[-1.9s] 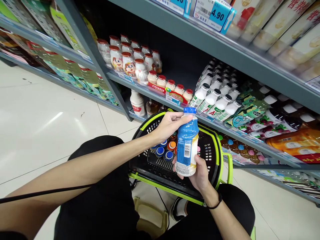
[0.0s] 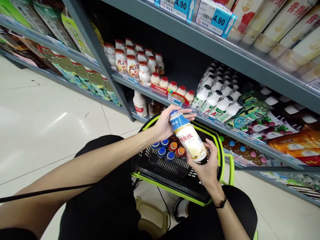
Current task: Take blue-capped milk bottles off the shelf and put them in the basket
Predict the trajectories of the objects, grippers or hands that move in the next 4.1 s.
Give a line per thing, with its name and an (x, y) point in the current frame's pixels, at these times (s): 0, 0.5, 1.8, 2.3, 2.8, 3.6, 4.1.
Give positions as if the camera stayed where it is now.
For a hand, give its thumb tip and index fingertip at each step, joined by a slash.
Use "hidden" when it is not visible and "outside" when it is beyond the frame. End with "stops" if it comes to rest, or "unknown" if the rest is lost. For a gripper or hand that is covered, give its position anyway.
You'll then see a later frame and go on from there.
blue-capped milk bottle: (189, 137) (190, 135) hidden hidden (179, 164) stops
blue-capped milk bottle: (303, 51) (303, 51) (303, 51) (303, 51) (303, 51) outside outside
right hand: (189, 156)/(206, 139) (200, 150)/(195, 141) (192, 155)/(195, 154) (192, 154)/(194, 152) (190, 159)/(193, 158) (191, 159)/(192, 157) (189, 160)/(190, 157)

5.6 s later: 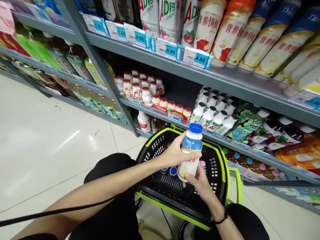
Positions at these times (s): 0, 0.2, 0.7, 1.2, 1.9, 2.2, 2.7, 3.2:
blue-capped milk bottle: (190, 153) (190, 153) (186, 153) (188, 154) (181, 159) stops
left hand: (202, 156)/(198, 140) (201, 154)/(198, 138) (192, 144)/(194, 135) (184, 124)/(191, 129) (175, 125)/(188, 129) (177, 126)/(190, 131) (178, 129)/(188, 135) (179, 131)/(188, 137)
right hand: (185, 174)/(185, 163) (185, 174)/(185, 163) (190, 180)/(182, 163) (184, 176)/(192, 165) (184, 185)/(178, 173) (179, 184)/(187, 167) (177, 183)/(185, 166) (176, 185)/(184, 164)

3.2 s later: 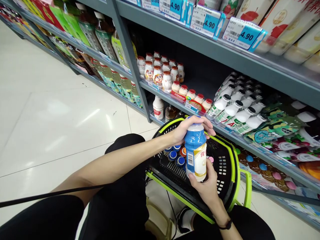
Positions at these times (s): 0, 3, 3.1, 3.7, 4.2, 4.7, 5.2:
blue-capped milk bottle: (196, 151) (215, 148) (214, 149) (207, 149) (208, 151) (208, 150) (206, 152)
left hand: (205, 119)/(212, 128) (260, 178)/(268, 163) (231, 115)/(230, 113) (207, 131)/(212, 127) (208, 134)/(211, 129) (207, 132)/(210, 129) (204, 131)/(207, 133)
right hand: (188, 174)/(198, 156) (204, 169)/(205, 158) (203, 169)/(203, 157) (196, 167)/(198, 155) (197, 169)/(199, 156) (196, 171)/(198, 156) (194, 172)/(197, 158)

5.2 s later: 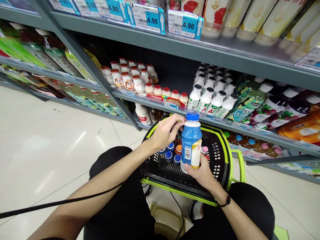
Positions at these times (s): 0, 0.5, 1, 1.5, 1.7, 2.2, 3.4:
blue-capped milk bottle: (191, 143) (191, 142) (191, 143) (191, 143) (191, 142) (188, 136) (183, 133)
left hand: (180, 125)/(183, 126) (183, 126)/(185, 122) (181, 125)/(183, 125) (181, 125)/(182, 126) (183, 123)/(184, 120) (185, 119)/(187, 117) (171, 109)/(181, 108)
right hand: (182, 165)/(184, 152) (183, 164)/(183, 151) (182, 165)/(183, 152) (182, 165)/(183, 152) (182, 163)/(183, 150) (193, 153)/(188, 146) (191, 155)/(202, 141)

